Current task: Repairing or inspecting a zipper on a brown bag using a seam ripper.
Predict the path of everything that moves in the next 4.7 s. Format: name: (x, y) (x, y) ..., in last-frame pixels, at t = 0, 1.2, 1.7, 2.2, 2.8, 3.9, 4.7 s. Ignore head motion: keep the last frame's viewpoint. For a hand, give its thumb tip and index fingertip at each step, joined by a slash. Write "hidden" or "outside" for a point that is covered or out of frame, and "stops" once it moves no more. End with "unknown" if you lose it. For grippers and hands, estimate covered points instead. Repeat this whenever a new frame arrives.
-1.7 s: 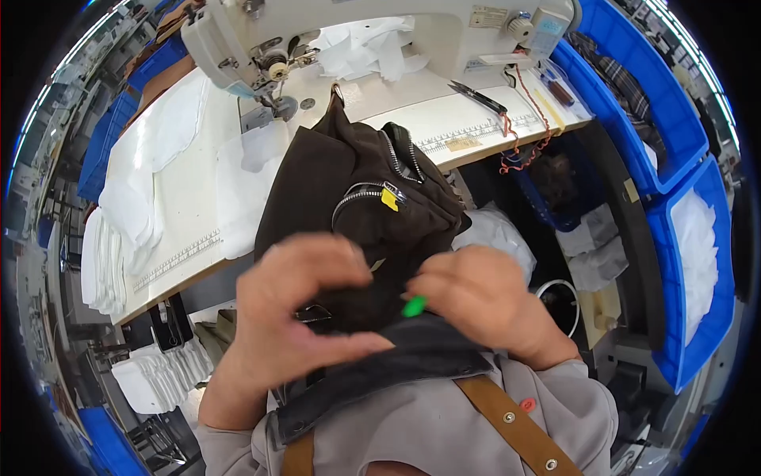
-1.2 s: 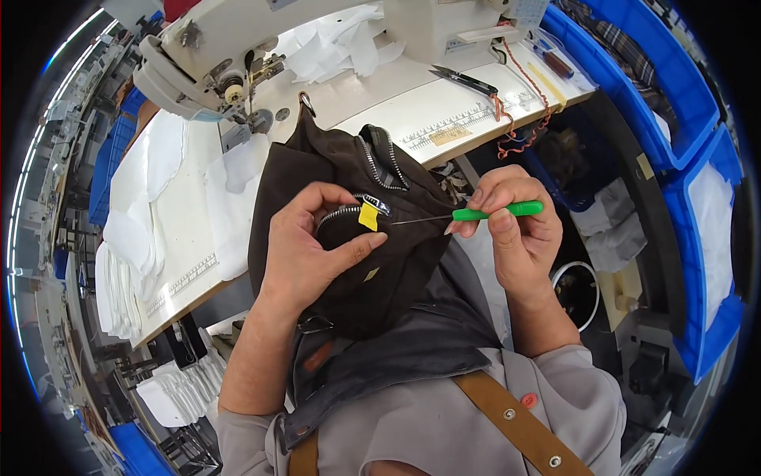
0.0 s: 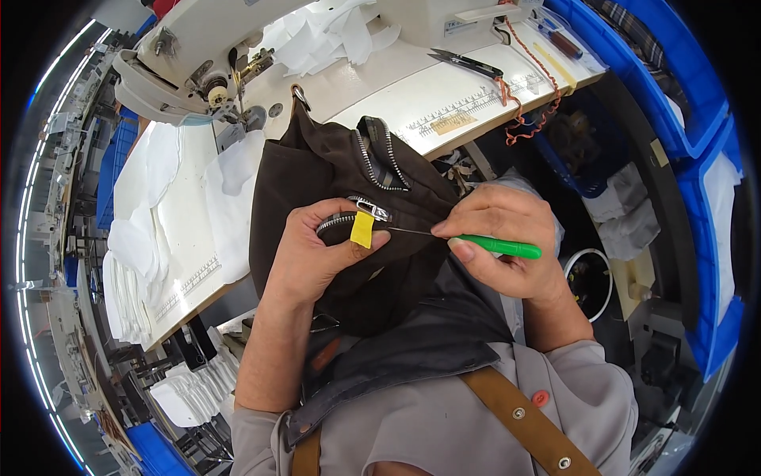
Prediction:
green-handled seam ripper: (473, 242) (470, 258) (459, 266) (473, 259) (466, 263) (466, 262) (452, 263)
right hand: (457, 242)/(454, 228) (451, 252)/(444, 246) (439, 252)/(431, 243) (451, 252)/(445, 245) (451, 251)/(439, 245) (453, 253)/(437, 243) (433, 254)/(431, 243)

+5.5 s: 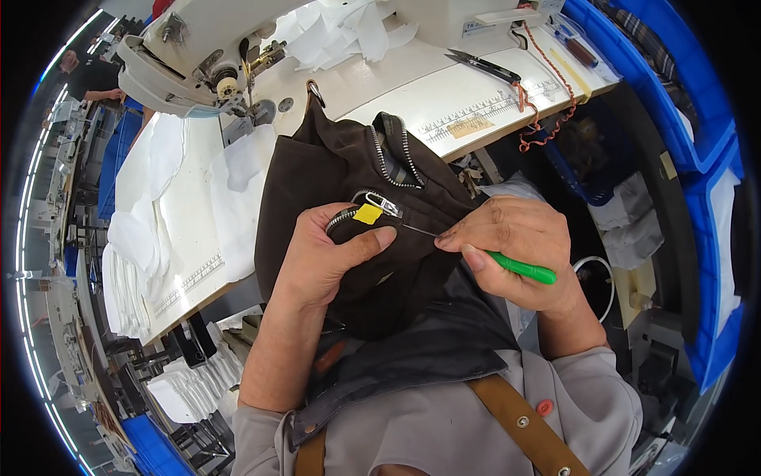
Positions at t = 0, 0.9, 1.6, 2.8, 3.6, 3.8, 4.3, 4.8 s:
green-handled seam ripper: (490, 256) (491, 200) (463, 153) (394, 138) (433, 139) (422, 142) (412, 128) (422, 135)
right hand: (472, 248)/(463, 244) (471, 214)/(467, 208) (444, 174)/(437, 184) (383, 181)/(398, 183) (413, 166)/(413, 180) (400, 185)/(401, 184) (390, 167)/(400, 177) (399, 168)/(399, 179)

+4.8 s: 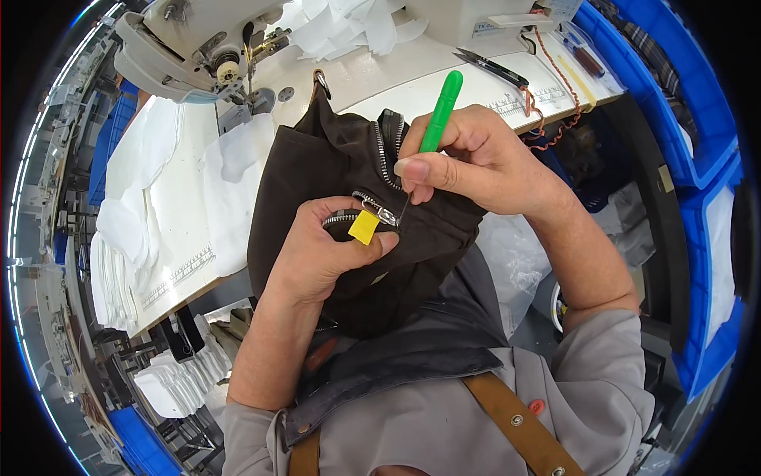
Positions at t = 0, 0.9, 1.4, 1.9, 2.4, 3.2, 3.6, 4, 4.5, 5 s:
green-handled seam ripper: (433, 134) (380, 144) (417, 131) (419, 131) (422, 126) (419, 133) (397, 126) (473, 149) (469, 148) (452, 139)
right hand: (408, 167)/(406, 178) (370, 202)/(403, 183) (393, 169)/(392, 176) (393, 167)/(394, 175) (394, 162)/(394, 172) (393, 171)/(394, 176) (374, 179)/(384, 178) (446, 168)/(438, 180) (446, 165)/(436, 177) (426, 164)/(423, 178)

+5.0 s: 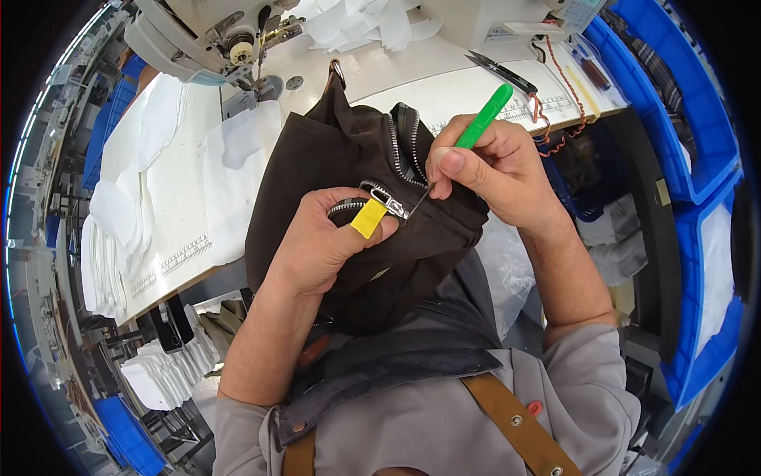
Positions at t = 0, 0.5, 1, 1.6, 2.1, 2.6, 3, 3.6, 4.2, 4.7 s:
green-handled seam ripper: (468, 138) (464, 136) (424, 125) (445, 121) (441, 126) (441, 125) (439, 127) (440, 124) (428, 124) (442, 124)
right hand: (442, 160)/(437, 175) (438, 161)/(432, 174) (401, 169)/(404, 172) (424, 150)/(415, 164) (418, 153)/(417, 168) (419, 152)/(417, 168) (411, 161)/(413, 171) (414, 156)/(416, 170) (402, 160)/(415, 175) (418, 152)/(417, 168)

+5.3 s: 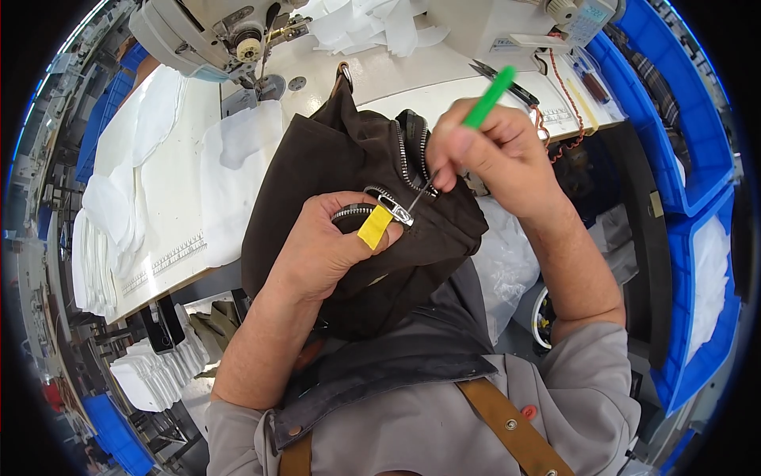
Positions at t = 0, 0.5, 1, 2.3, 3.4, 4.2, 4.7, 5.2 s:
dark brown zippered bag: (361, 217) (356, 223) (301, 348) (329, 361) (333, 344) (341, 342) (329, 333) (331, 334)
green-handled seam ripper: (470, 125) (489, 182) (384, 242) (440, 328) (445, 271) (573, 182) (609, 162) (608, 134)
yellow tape tag: (375, 226) (375, 226) (346, 229) (357, 337) (393, 274) (549, 159) (589, 134) (598, 112)
left hand: (400, 231)/(395, 213) (384, 298)/(373, 238) (269, 346)/(258, 285) (381, 375)/(364, 349) (368, 353)/(361, 315) (349, 336)/(359, 307) (356, 340)/(361, 303) (358, 328)/(361, 297)
right hand: (453, 134)/(439, 156) (467, 200)/(461, 159) (372, 264)/(343, 243) (400, 319)/(397, 315) (402, 275)/(405, 264) (554, 164)/(555, 152) (599, 138)/(599, 131) (599, 115)/(599, 108)

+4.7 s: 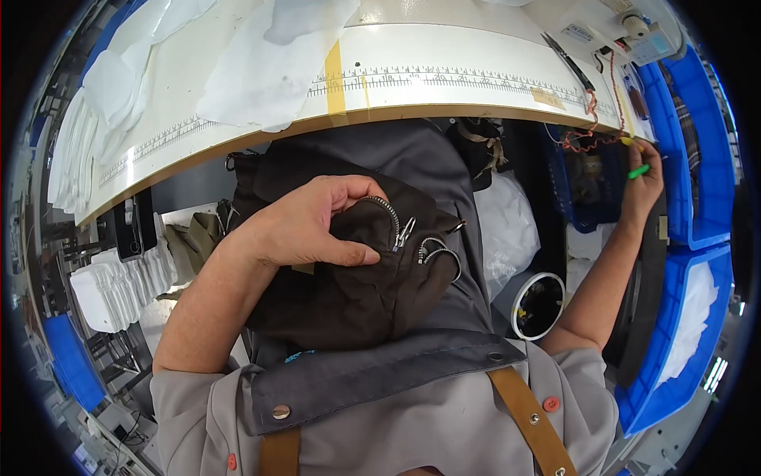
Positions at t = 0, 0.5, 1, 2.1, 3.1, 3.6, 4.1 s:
dark brown zippered bag: (345, 252) (347, 254) (355, 250) (337, 222) (336, 212) stops
green-handled seam ripper: (637, 173) (638, 150) (666, 188) (436, 252) (456, 194) (451, 195) (447, 197)
yellow tape tag: (627, 140) (636, 128) stops
left hand: (378, 266)/(390, 224) (384, 251)/(391, 217) (389, 240)/(393, 209) (387, 248)/(386, 226) (386, 234)/(383, 223) stops
right hand: (634, 148)/(635, 142) (635, 131)/(636, 125) (652, 150)/(646, 148) (404, 260)/(418, 218) (428, 204)/(421, 212) (423, 203)/(416, 210) (419, 205)/(412, 212)

